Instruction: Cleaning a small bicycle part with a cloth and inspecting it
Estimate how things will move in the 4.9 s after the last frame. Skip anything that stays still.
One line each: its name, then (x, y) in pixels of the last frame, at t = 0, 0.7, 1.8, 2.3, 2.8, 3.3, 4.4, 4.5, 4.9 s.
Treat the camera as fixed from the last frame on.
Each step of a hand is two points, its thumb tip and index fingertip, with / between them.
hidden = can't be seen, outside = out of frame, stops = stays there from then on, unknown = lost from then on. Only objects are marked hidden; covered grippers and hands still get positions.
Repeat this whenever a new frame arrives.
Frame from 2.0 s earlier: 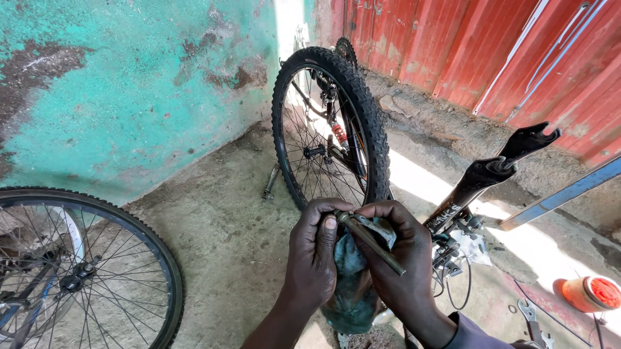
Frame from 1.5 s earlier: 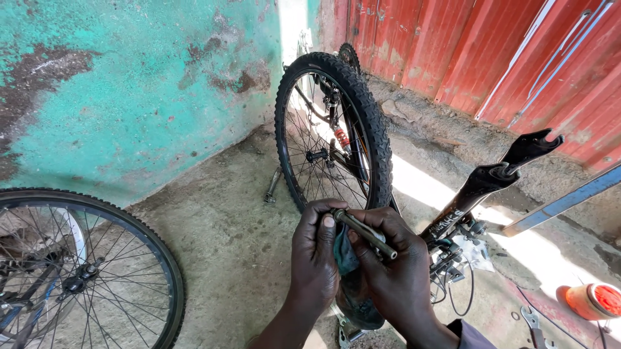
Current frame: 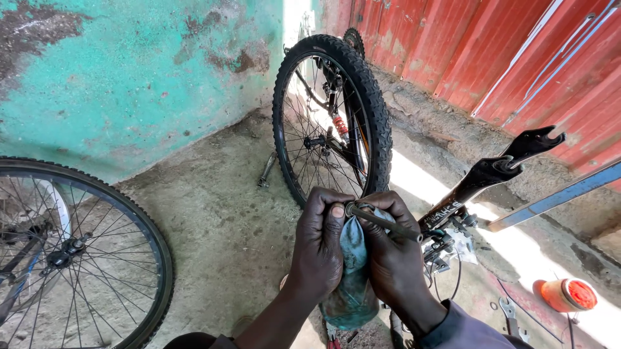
dirty blue-green cloth: (351, 271) (358, 277) (364, 271) (356, 270) (355, 276) (362, 276) (364, 256) (362, 261) (360, 268)
hollow metal axle: (376, 220) (380, 204) (380, 210) (372, 212) (380, 209) (372, 205) (375, 208) (367, 207) (375, 206)
left hand: (337, 205)/(351, 203) (352, 212)/(359, 206) (347, 198)/(355, 194) (339, 195)/(348, 192) (345, 195)/(355, 198) (339, 198)/(341, 204) (346, 206)/(354, 217) (339, 204)/(353, 206) (352, 212)/(353, 201)
right hand: (358, 214)/(363, 212) (366, 208)/(372, 212) (363, 203)/(370, 207) (353, 204)/(362, 208) (360, 205)/(368, 212) (352, 205)/(360, 211) (358, 202)/(369, 208) (356, 204)/(364, 205) (362, 200)/(364, 202)

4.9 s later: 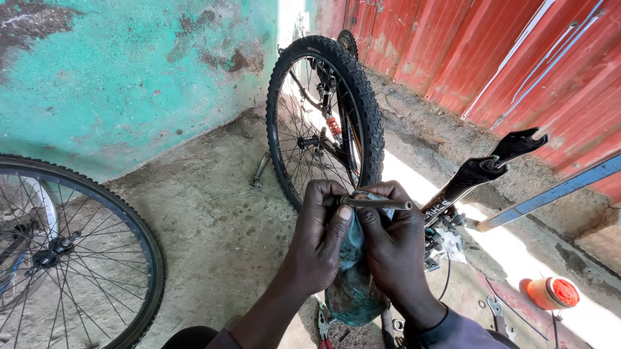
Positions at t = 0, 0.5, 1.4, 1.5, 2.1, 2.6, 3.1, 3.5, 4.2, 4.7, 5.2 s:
dirty blue-green cloth: (353, 264) (351, 263) (352, 256) (354, 255) (348, 258) (362, 259) (369, 253) (358, 237) (341, 236) (329, 242) (357, 246)
hollow metal axle: (369, 204) (380, 211) (367, 198) (370, 202) (377, 213) (359, 212) (348, 215) (331, 189) (317, 172) (303, 166) (322, 165)
left hand: (346, 209)/(347, 198) (350, 201)/(355, 189) (342, 202)/(340, 199) (343, 203)/(346, 206) (355, 211)/(348, 196) (352, 221)/(355, 198) (339, 213)/(337, 192) (323, 196)/(331, 190) (304, 188)/(311, 183) (300, 182)/(302, 186) (308, 189)/(306, 185)
right hand: (356, 198)/(358, 199) (361, 201)/(361, 204) (357, 199)/(359, 195) (359, 202)/(362, 197) (357, 203)/(361, 202) (370, 200)/(373, 195) (377, 205)/(389, 203) (364, 208)/(363, 208) (401, 197)/(365, 192) (336, 226)/(343, 227) (376, 200)/(370, 206)

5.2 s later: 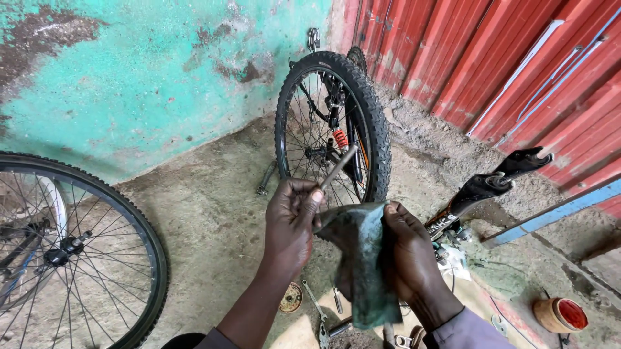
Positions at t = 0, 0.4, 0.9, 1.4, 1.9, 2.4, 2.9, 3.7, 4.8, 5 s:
dirty blue-green cloth: (365, 254) (369, 257) (370, 241) (370, 247) (375, 241) (344, 263) (345, 232) (362, 239) (369, 235) (362, 228)
hollow metal axle: (333, 174) (347, 188) (361, 202) (364, 206) (367, 218) (375, 208) (290, 199) hidden (306, 192) (316, 211)
left hand: (319, 197)/(317, 193) (328, 205)/(322, 196) (340, 209)/(339, 207) (341, 210)/(339, 208) (365, 232)/(360, 227) (356, 233)/(345, 221) (270, 182)/(276, 192) (283, 294)/(285, 291) (339, 190)/(330, 175) (354, 205)/(349, 190)
right hand: (384, 210)/(379, 216) (398, 200)/(394, 199) (408, 200)/(399, 186) (402, 212)/(402, 203) (399, 204)/(400, 194) (359, 220)/(351, 211) (382, 208)/(381, 212) (382, 206)/(383, 216) (376, 200)/(368, 206) (387, 191)/(373, 198)

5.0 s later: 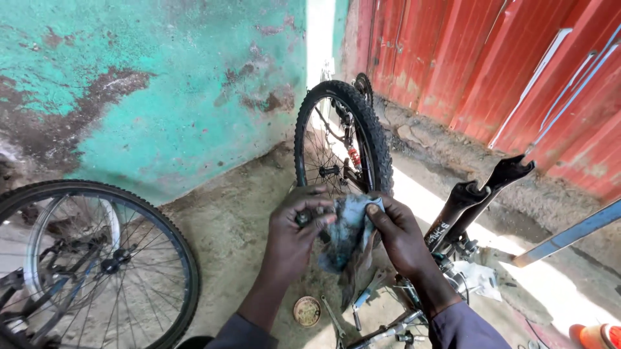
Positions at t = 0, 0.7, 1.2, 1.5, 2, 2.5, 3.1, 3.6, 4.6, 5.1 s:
dirty blue-green cloth: (349, 236) (336, 222) (331, 223) (331, 230) (327, 227) (323, 224) (326, 240) (327, 225) (336, 241) (346, 255)
hollow metal axle: (303, 219) (299, 202) (288, 214) (289, 216) (286, 223) (278, 225) (276, 207) (276, 207) (272, 242) (314, 224)
left hand: (336, 214)/(332, 201) (318, 189)/(323, 181) (304, 187)/(309, 179) (307, 188)/(312, 181) (307, 193)/(311, 189) (295, 190)/(302, 186) (298, 190)/(302, 185) (298, 186)/(302, 181) (283, 214)/(283, 223) (334, 229)/(330, 222)
right hand: (371, 202)/(359, 209) (363, 204)/(359, 203) (362, 205)/(363, 206) (353, 217)/(354, 217) (360, 212)/(355, 209) (342, 218)/(346, 214) (341, 230)/(342, 226) (337, 224)/(343, 206) (349, 220)/(352, 226) (346, 228)/(343, 230)

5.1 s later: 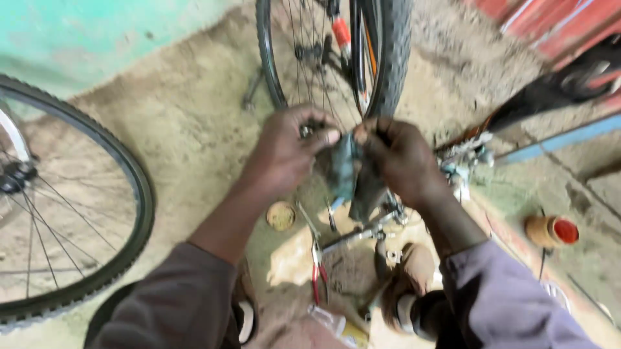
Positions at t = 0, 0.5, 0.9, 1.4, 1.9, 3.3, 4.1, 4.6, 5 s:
dirty blue-green cloth: (351, 174) (359, 188) (355, 176) (357, 197) (353, 191) (290, 243) (322, 197) (333, 180) (320, 203)
hollow metal axle: (306, 130) (319, 143) (303, 130) (310, 135) (311, 135) hidden (311, 133) (293, 131) (291, 123)
left hand: (335, 139)/(329, 127) (354, 157)/(352, 145) (335, 130)/(333, 123) (341, 141)/(339, 129) (350, 143)/(347, 138) (312, 196)/(303, 203) (328, 139)/(330, 133) (311, 142)/(324, 137) (327, 123)/(328, 129)
right hand: (354, 137)/(348, 140) (362, 129)/(363, 146) (359, 133)/(356, 149) (352, 142)/(345, 141) (341, 143)/(351, 125) (347, 230)/(347, 225) (334, 150)/(347, 155) (337, 136)/(331, 120) (337, 136)/(340, 136)

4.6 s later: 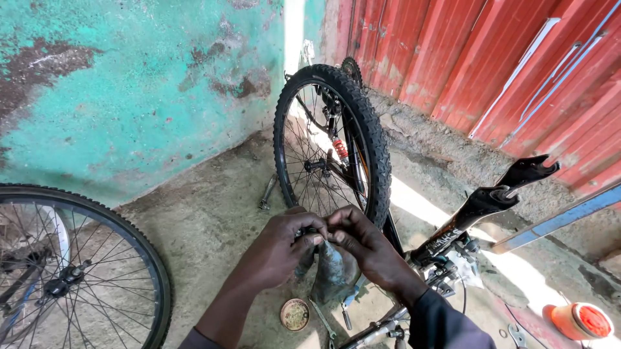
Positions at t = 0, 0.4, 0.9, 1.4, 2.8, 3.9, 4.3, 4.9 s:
dirty blue-green cloth: (333, 271) (323, 290) (324, 261) (315, 279) (357, 274) (359, 280) (364, 275) (356, 278)
hollow metal axle: (301, 234) (299, 229) (298, 223) (311, 229) (310, 224) (323, 229) (318, 228) (322, 223)
small metal cone nut: hidden hidden hidden hidden (340, 218) (348, 216) (348, 220) (350, 208)
left hand: (315, 241)/(324, 237) (324, 228)/(325, 232) (321, 221)/(321, 222) (324, 231)/(322, 227) (339, 221)/(339, 210) (348, 222)/(347, 216) (344, 226)/(349, 214) (348, 212)/(350, 195)
right hand: (333, 236)/(328, 224) (331, 237)/(334, 238) (338, 227)/(338, 227) (331, 234)/(333, 233) (350, 223)/(350, 221) (355, 221)/(351, 218) (356, 227)/(350, 223) (354, 213)/(354, 208)

